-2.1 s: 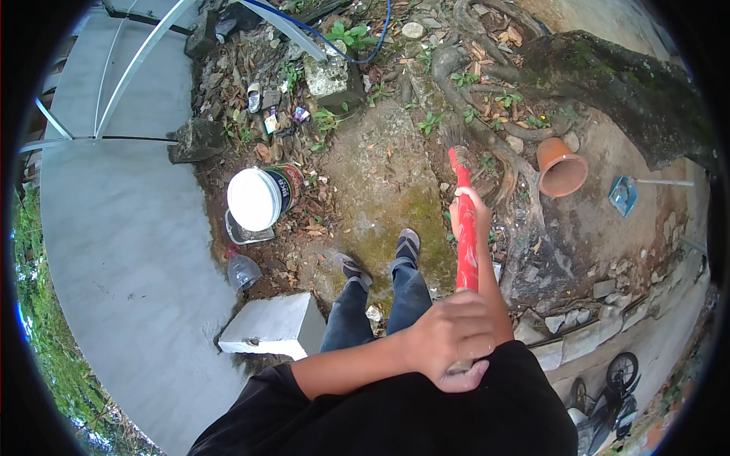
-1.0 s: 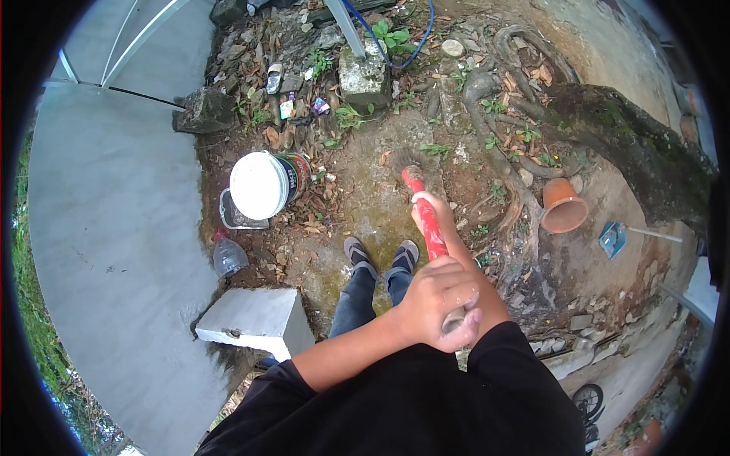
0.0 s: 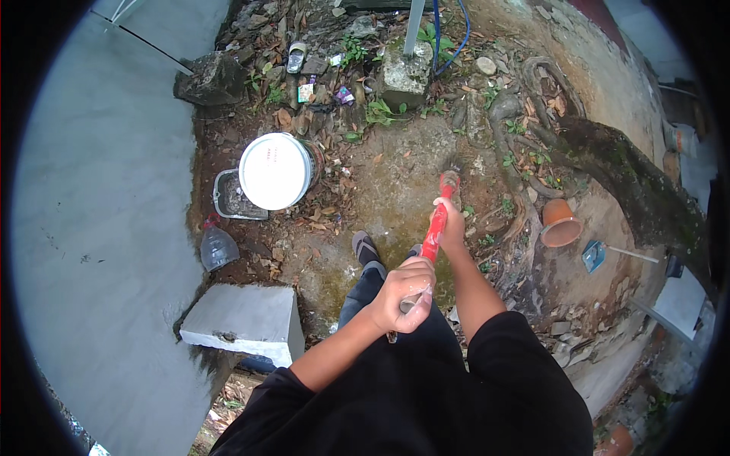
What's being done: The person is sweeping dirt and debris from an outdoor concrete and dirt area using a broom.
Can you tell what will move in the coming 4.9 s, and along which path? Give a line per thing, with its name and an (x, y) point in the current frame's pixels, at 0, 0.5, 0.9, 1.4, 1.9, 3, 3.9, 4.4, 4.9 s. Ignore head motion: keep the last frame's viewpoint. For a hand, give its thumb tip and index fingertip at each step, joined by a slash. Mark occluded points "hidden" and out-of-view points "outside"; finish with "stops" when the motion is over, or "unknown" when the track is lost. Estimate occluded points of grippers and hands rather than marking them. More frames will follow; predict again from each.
red-handled stick broom: (439, 218) (434, 222) (385, 232) (375, 225) (369, 208) (401, 274) (528, 290) (534, 282) (533, 264)
left hand: (429, 301)/(421, 298) (414, 318)/(406, 315) (419, 361)/(402, 355) (424, 333)/(408, 331) (398, 288)/(386, 288) (413, 356)/(402, 356) (546, 385)/(543, 378) (550, 365)/(547, 360) (553, 346)/(552, 339)
right hand: (433, 212)/(435, 204) (423, 220)/(428, 213) (379, 227)/(384, 218) (374, 224)/(376, 214) (371, 204)/(374, 196) (387, 269)/(388, 263) (499, 270)/(501, 266) (503, 262)/(507, 257) (504, 246)/(508, 240)

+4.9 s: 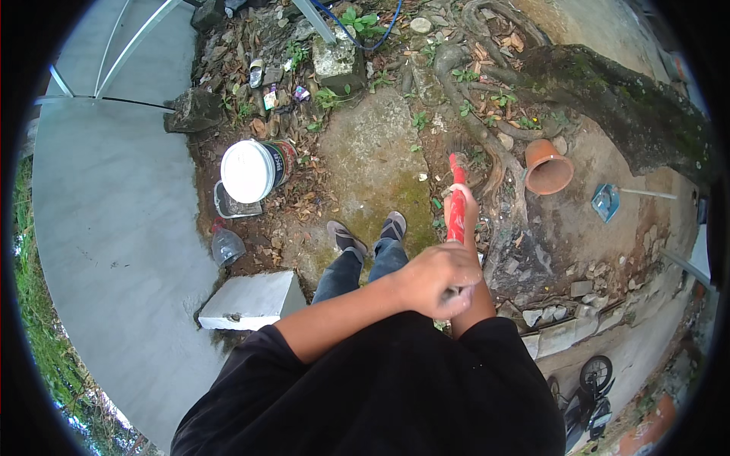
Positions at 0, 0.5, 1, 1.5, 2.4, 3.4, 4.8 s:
red-handled stick broom: (457, 204) (431, 191) (388, 170) (315, 185) (478, 243) (493, 248) (490, 145)
left hand: (466, 298)/(462, 288) (443, 280)/(433, 277) (394, 270)/(380, 273) (312, 285)/(299, 286) (215, 255)/(213, 251) (243, 257)/(242, 246) (488, 289)/(461, 235)
right hand: (447, 194)/(450, 187) (425, 187)/(427, 179) (390, 172)/(392, 162) (336, 188)/(332, 178) (466, 242)/(473, 233) (480, 231)/(481, 231) (457, 154)/(483, 160)

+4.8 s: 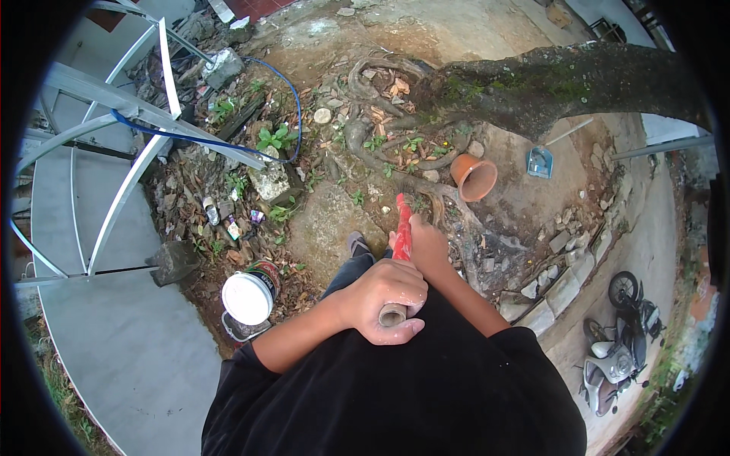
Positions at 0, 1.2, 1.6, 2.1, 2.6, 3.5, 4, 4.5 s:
red-handled stick broom: (404, 234) (453, 157) (442, 160) (445, 162) (439, 163) (446, 160) (448, 156) (472, 152)
left hand: (417, 325)/(394, 311) (503, 203)/(491, 196) (508, 194)/(501, 190) (501, 190)/(492, 187) (497, 191)/(488, 191) (484, 180)/(475, 184) (486, 182)/(478, 185) (504, 181)/(494, 184)
right hand: (392, 234)/(411, 227) (437, 179)/(436, 169) (422, 184)/(421, 173) (429, 184)/(428, 176) (418, 184)/(418, 177) (431, 178)/(430, 170) (434, 174)/(433, 165) (454, 170)/(456, 162)

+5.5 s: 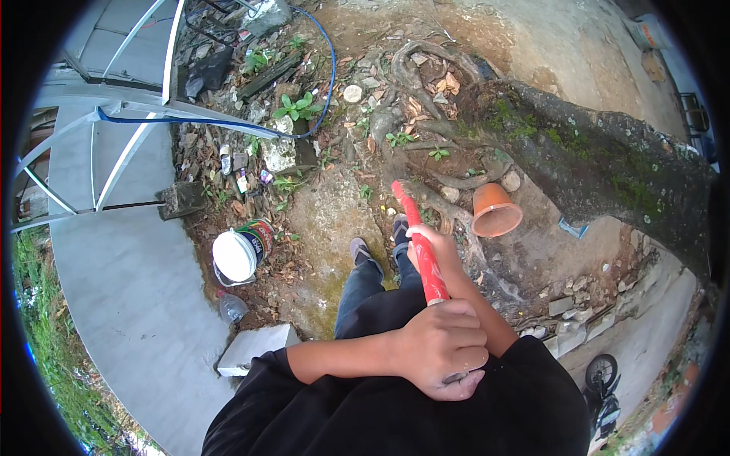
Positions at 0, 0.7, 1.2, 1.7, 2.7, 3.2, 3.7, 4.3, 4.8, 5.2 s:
red-handled stick broom: (421, 245) (414, 203) (413, 164) (415, 148) (435, 182) (405, 198) (380, 202) (376, 197) (397, 179) (450, 108)
left hand: (477, 364)/(457, 360) (441, 322)/(420, 320) (454, 279)/(437, 286) (452, 235)/(438, 244) (434, 262)/(419, 267) (379, 293)/(364, 294) (343, 285)/(331, 288) (367, 268)/(354, 269) (414, 245)/(395, 246) (496, 192)/(467, 192)
right hand: (410, 249)/(411, 235) (407, 208)/(408, 196) (412, 176)/(410, 163) (413, 160)/(412, 150) (425, 191)/(427, 179) (403, 206)/(409, 193) (394, 205)/(394, 194) (391, 196)/(389, 186) (402, 189)/(400, 180) (443, 124)/(446, 113)

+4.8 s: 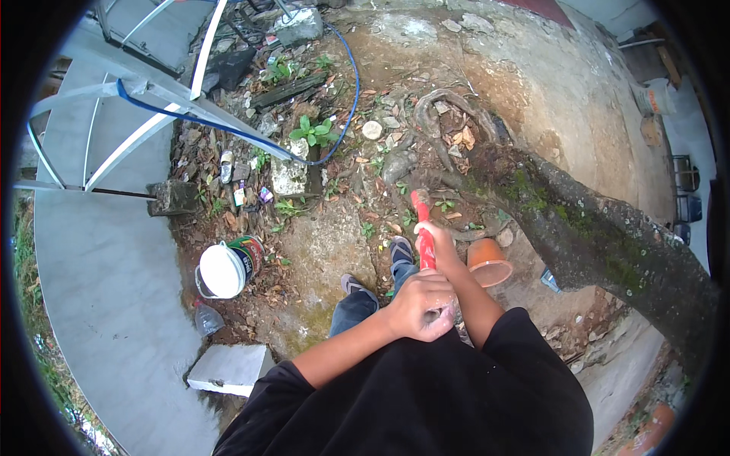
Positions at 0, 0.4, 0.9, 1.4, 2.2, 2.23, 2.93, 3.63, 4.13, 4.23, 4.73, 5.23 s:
red-handled stick broom: (425, 239) (493, 188) (501, 162) (489, 176) (485, 174) (481, 176) (479, 197) (495, 172) (474, 199) (487, 181) (490, 178) (503, 167)
left hand: (451, 310)/(436, 310) (536, 282)/(516, 280) (577, 244)/(565, 241) (568, 264)/(553, 268) (509, 201)/(497, 211) (509, 206)/(496, 216) (529, 285)/(512, 292) (548, 252)/(534, 256) (572, 291)/(552, 291) (559, 271)/(542, 272) (568, 257)/(556, 256) (580, 248)/(569, 241)
right hand: (417, 242)/(417, 234) (471, 191)/(475, 181) (480, 171)/(483, 161) (467, 185)/(468, 174) (470, 185)/(473, 177) (467, 188)/(470, 179) (460, 205)/(464, 195) (479, 179)/(480, 170) (460, 209)/(459, 201) (472, 190)/(472, 182) (475, 186)/(474, 179) (488, 174)/(485, 168)

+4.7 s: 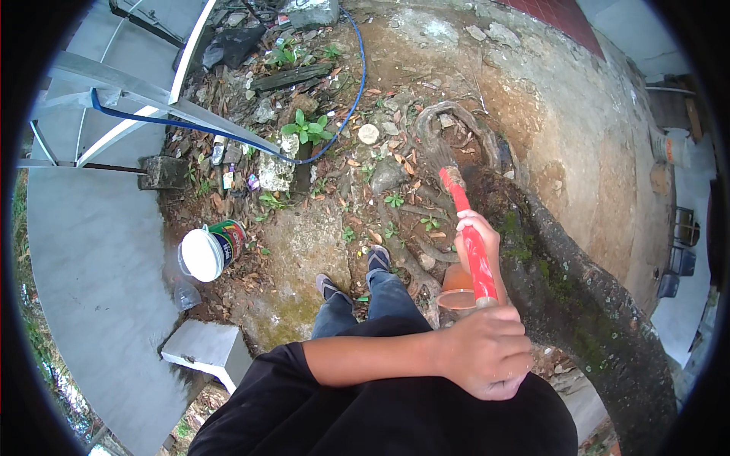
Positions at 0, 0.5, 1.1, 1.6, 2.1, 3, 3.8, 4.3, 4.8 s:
red-handled stick broom: (471, 238) (489, 226) (489, 212) (433, 240) (416, 229) (438, 223) (409, 268) (414, 283) (376, 298)
left hand: (519, 358)/(505, 356) (539, 345)/(528, 337) (531, 326)/(520, 318) (508, 365)/(487, 364) (455, 345)/(434, 342) (450, 313)/(430, 306) (431, 388)/(410, 383) (424, 401)/(407, 397) (403, 421)/(380, 416)
right hand: (458, 230)/(458, 224) (475, 219)/(474, 213) (478, 212)/(478, 204) (425, 242)/(425, 230) (408, 223)/(410, 212) (423, 220)/(426, 213) (406, 253)/(407, 246) (404, 265)/(408, 257) (376, 278)/(377, 270)

